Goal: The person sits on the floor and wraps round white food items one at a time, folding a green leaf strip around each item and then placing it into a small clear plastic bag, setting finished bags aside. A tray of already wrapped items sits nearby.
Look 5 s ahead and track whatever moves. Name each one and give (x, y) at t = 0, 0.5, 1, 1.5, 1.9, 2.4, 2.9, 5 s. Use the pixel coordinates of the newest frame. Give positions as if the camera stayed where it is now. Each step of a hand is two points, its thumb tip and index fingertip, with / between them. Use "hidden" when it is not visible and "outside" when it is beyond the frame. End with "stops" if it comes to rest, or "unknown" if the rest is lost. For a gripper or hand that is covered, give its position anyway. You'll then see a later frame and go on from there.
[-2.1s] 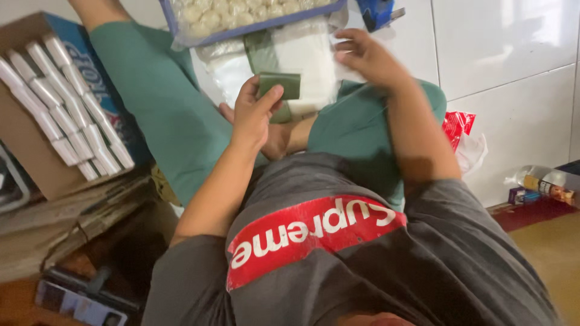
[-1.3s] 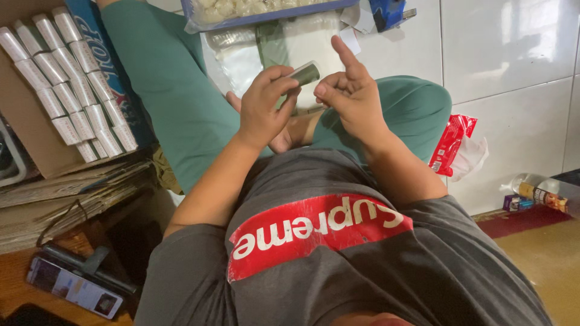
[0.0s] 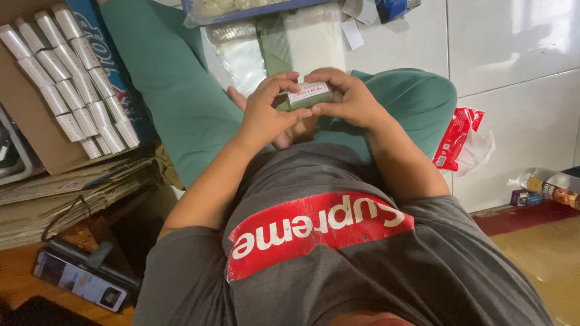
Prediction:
labelled green leaf packet: (308, 96) (309, 96) (105, 64) hidden hidden hidden (95, 140) (95, 140)
left hand: (305, 114)/(295, 90) (304, 118)/(304, 78) (126, 76)/(112, 75) (85, 151)/(64, 153) (111, 154)/(92, 159) (101, 151)/(91, 152) (286, 73)/(286, 73) (313, 87)/(322, 89)
right hand: (316, 111)/(309, 80) (316, 118)/(314, 73) (327, 86)/(331, 45) (327, 88)/(334, 49) (335, 79)/(343, 43) (325, 77)/(333, 50) (318, 54)/(331, 39) unknown

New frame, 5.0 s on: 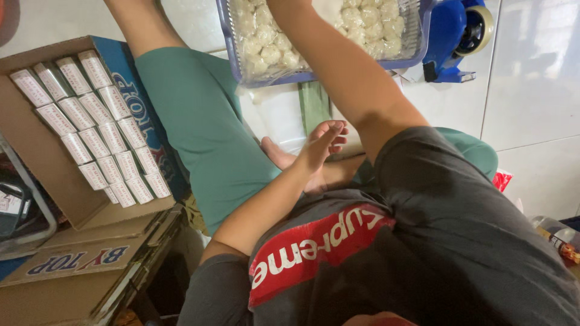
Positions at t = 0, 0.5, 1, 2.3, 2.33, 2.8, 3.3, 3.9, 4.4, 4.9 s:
round white food ball: hidden hidden hidden (326, 115) (324, 116) (315, 113) (330, 126) (349, 141) (351, 136) (359, 148)
translucent wrapping sheet: hidden hidden (308, 23) (333, 128) (332, 126) (323, 124) (341, 125) (349, 131) (345, 126) (362, 139)
left hand: (338, 126)/(344, 126) (338, 126)/(343, 125) (322, 117)/(327, 115) (306, 107)/(307, 85) (307, 105)/(312, 86) (301, 99)/(318, 81) (315, 112)/(338, 97) (342, 144)/(346, 120) (344, 139)/(349, 115) (352, 155)/(360, 123)

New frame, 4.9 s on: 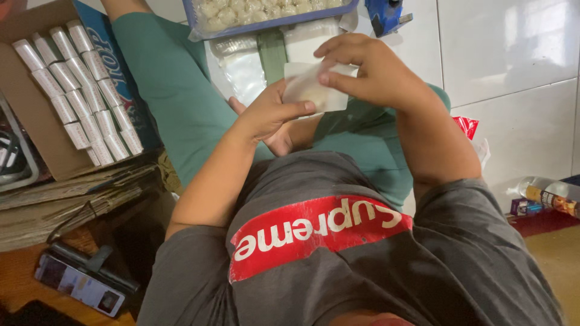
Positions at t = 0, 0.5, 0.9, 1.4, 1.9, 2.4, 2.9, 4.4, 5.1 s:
round white food ball: (314, 96) (317, 98) (319, 86) (315, 86) (314, 93) (308, 89) hidden (289, 79) (290, 76)
translucent wrapping sheet: (315, 87) (319, 87) (316, 79) (316, 76) (312, 80) (299, 81) (292, 103) (287, 75) (288, 74)
green leaf strip: hidden hidden (273, 56) (273, 56) (273, 56) (273, 56) (273, 56) (299, 84) (290, 82)
left hand: (310, 106)/(319, 80) (303, 96)/(319, 79) (292, 93)/(314, 65) (293, 93)/(310, 72) (313, 92)/(311, 73) (307, 86)/(306, 76) (289, 100)/(301, 88) (272, 75)/(284, 74) (294, 83)/(292, 73)
right hand: (323, 81)/(322, 69) (325, 73)/(322, 67) (329, 68)/(322, 62) (326, 61)/(320, 48) (319, 69)/(304, 33) (308, 70)/(306, 65) (310, 115)/(300, 97) (296, 85)/(298, 69) (300, 84)/(301, 75)

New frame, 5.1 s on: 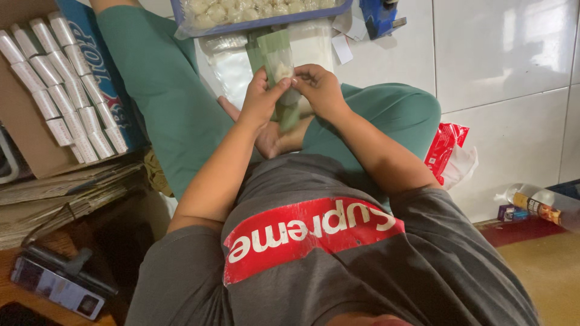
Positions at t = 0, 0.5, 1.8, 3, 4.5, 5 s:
green leaf strip: (282, 80) (281, 85) (310, 83) (298, 93) (296, 86) (296, 85)
small clear plastic bag: hidden hidden hidden hidden (240, 84) (235, 94)
left hand: (287, 80)/(285, 69) (284, 81)/(286, 74) (304, 96)/(311, 85) (280, 89)/(289, 79) (238, 73)/(227, 74) (235, 76)/(230, 75)
right hand: (293, 81)/(294, 72) (291, 85)/(292, 75) (310, 85)/(317, 62) (305, 112)/(295, 96) (306, 92)/(305, 82) (303, 92)/(300, 82)

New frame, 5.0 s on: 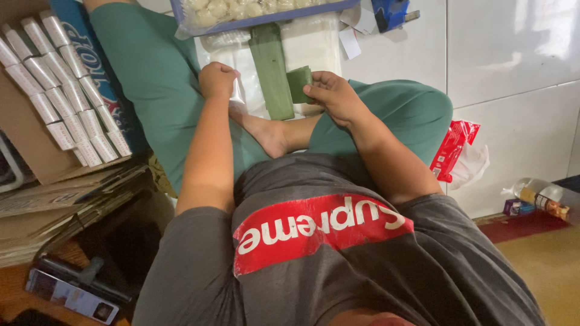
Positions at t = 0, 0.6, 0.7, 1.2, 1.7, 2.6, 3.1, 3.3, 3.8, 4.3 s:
green leaf strip: (300, 85) (296, 78) (292, 79) (291, 82) (291, 85) (291, 86) (284, 93) (279, 94) (272, 90) (274, 89)
small clear plastic bag: (237, 89) (276, 87) (282, 83) (290, 83) (291, 84) (295, 83) (291, 90) (284, 93) (277, 88) (281, 87)
left hand: (236, 70)/(230, 69) (287, 89)/(286, 76) (286, 79)/(280, 77) (290, 88)/(256, 42) (289, 87)/(278, 67) (291, 88)/(292, 75) (286, 94)/(286, 79) (278, 92)/(277, 77) (269, 90)/(267, 75) (269, 91)/(267, 75)
right hand: (308, 88)/(304, 77) (303, 81)/(300, 69) (300, 85)/(298, 70) (303, 81)/(294, 75) (301, 84)/(294, 81) (306, 84)/(294, 81) (300, 91)/(297, 92) (351, 36)/(351, 33) (353, 45)/(355, 37) (347, 48)/(353, 40)

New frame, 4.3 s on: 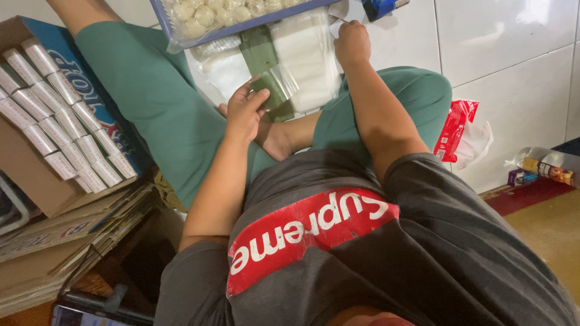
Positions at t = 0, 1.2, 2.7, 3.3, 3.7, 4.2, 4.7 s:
green leaf strip: (269, 90) (271, 92) (278, 83) (288, 98) (286, 91) (288, 92) (284, 97)
small clear plastic bag: (275, 87) (279, 87) (286, 76) (288, 96) (288, 91) (288, 92) (285, 97)
white paper label with red print: hidden (301, 61) (280, 82) (289, 97) stops
left hand: (265, 92)/(261, 77) (269, 90)/(260, 70) (279, 85)/(257, 61) (286, 93)/(277, 68) (287, 94)/(281, 78) (284, 90)/(281, 77) (282, 88)/(281, 81)
right hand: (336, 39)/(341, 31) (313, 61)/(315, 62) (290, 86)/(293, 83) (304, 81)/(286, 76) (324, 84)/(316, 37) (295, 95)/(294, 76) (301, 122)/(291, 114)

